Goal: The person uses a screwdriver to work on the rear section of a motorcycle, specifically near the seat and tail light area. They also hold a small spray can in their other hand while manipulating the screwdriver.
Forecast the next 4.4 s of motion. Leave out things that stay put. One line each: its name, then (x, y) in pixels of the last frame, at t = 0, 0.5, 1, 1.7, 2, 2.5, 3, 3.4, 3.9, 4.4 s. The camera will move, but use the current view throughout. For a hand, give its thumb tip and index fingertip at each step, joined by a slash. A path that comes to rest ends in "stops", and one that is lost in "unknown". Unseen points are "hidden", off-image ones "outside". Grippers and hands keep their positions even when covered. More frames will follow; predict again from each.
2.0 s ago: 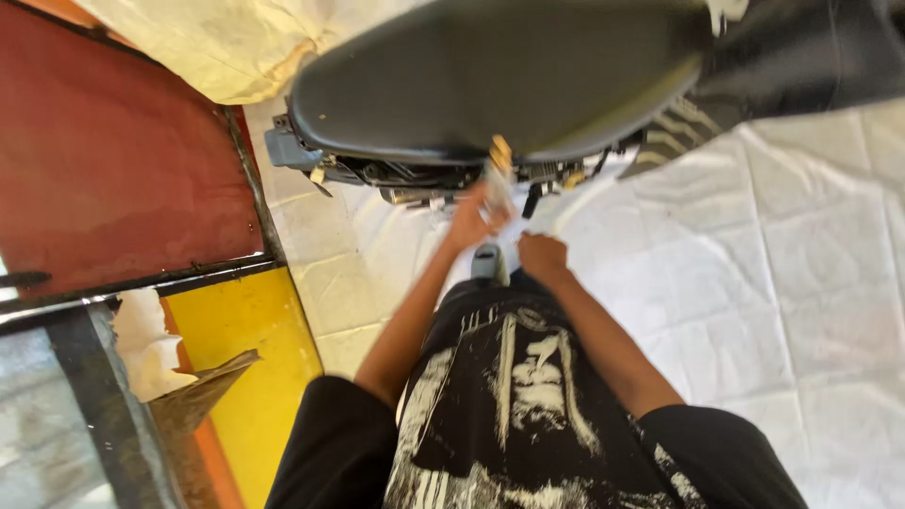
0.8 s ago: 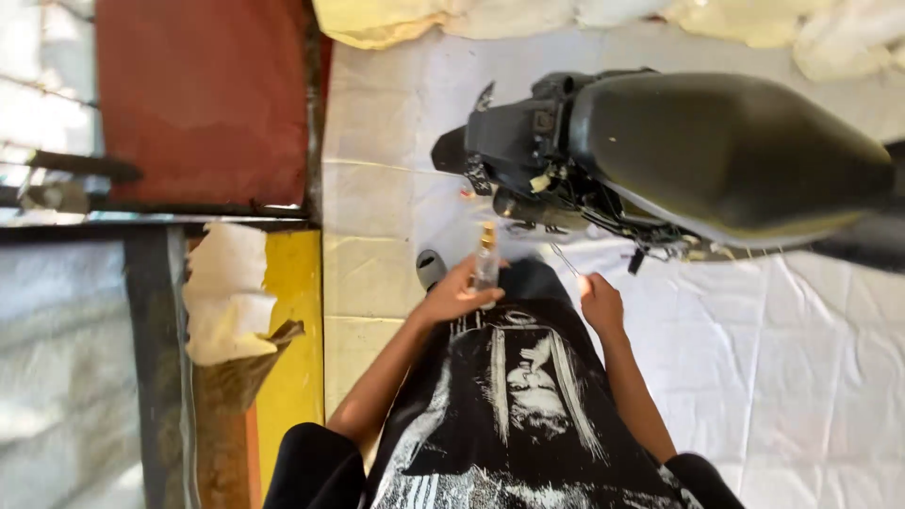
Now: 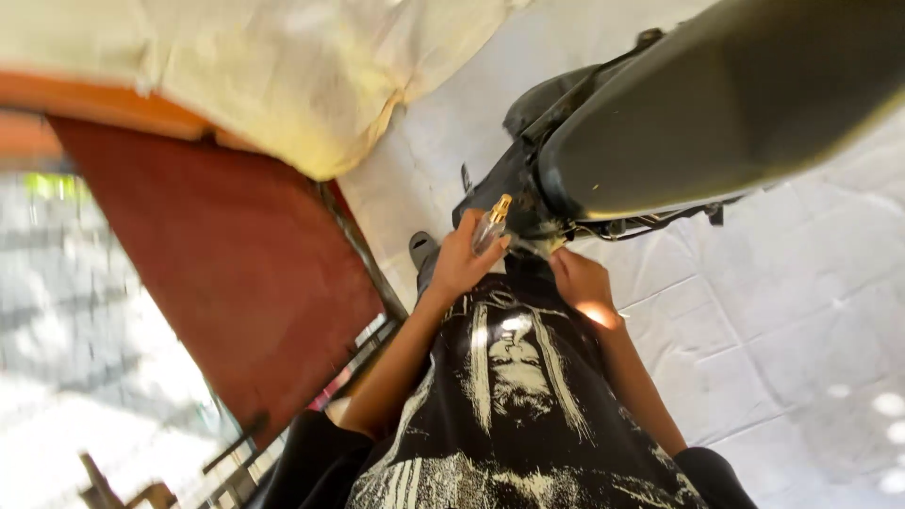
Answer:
small clear spray bottle with gold nozzle: (491, 226) (456, 172) (415, 173) (408, 182) (398, 173) (369, 145) (376, 162) (410, 176) (428, 132) (412, 101)
thin toothbrush-like tool (screwdriver): (539, 252) (498, 232) (475, 234) (477, 231) (487, 233) (487, 230) (501, 237) (516, 251) (515, 224) (517, 225)
left hand: (510, 238)/(487, 225) (466, 182)/(483, 155) (424, 201)/(444, 144) (409, 180)/(431, 168) (401, 169)/(421, 158) (372, 142)/(386, 125) (382, 158)/(396, 139) (419, 175)/(430, 151) (438, 149)/(436, 137) (417, 124)/(411, 110)
right hand: (552, 259)/(558, 268) (501, 257)/(498, 263) (472, 261)/(462, 266) (471, 257)/(456, 255) (481, 257)/(465, 255) (481, 256)/(464, 253) (493, 262)/(479, 258) (508, 272)/(497, 265) (503, 248)/(513, 236) (500, 238)/(511, 232)

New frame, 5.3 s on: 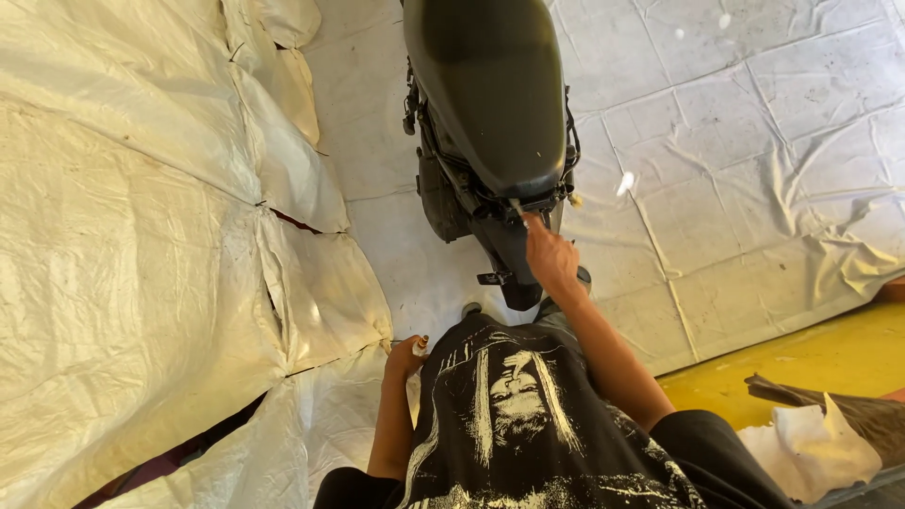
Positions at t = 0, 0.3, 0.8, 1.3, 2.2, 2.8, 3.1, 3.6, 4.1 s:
thin toothbrush-like tool (screwdriver): (522, 216) (537, 213) (514, 216) (528, 216) (545, 213) (538, 216) (542, 218) (542, 220) (539, 225)
right hand: (531, 231)/(522, 215) (546, 229)/(539, 215) (526, 237)/(519, 223) (537, 232)/(533, 218) (552, 232)/(545, 219) (549, 238)/(540, 224) (551, 242)/(544, 227) (551, 240)/(543, 228) (548, 248)/(541, 234)

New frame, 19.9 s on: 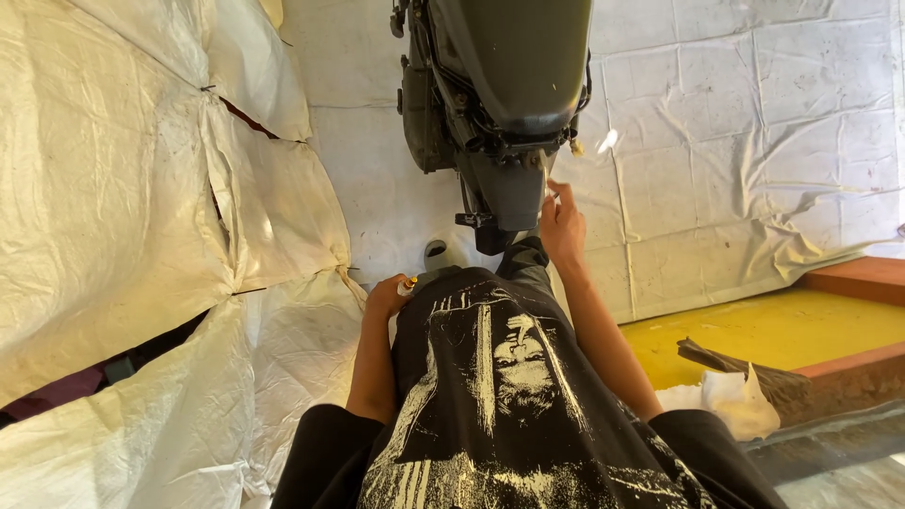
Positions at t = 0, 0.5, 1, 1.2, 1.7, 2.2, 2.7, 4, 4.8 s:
thin toothbrush-like tool (screwdriver): (546, 174) (549, 179) (528, 188) (539, 185) (539, 182) (534, 176) (550, 175) (540, 179) (542, 166)
right hand: (551, 199)/(544, 186) (553, 204)/(548, 189) (538, 216)/(532, 203) (546, 208)/(541, 196) (544, 205)/(539, 191) (542, 199)/(535, 187) (557, 197)/(551, 185) (544, 206)/(541, 191) (550, 191)/(543, 178)

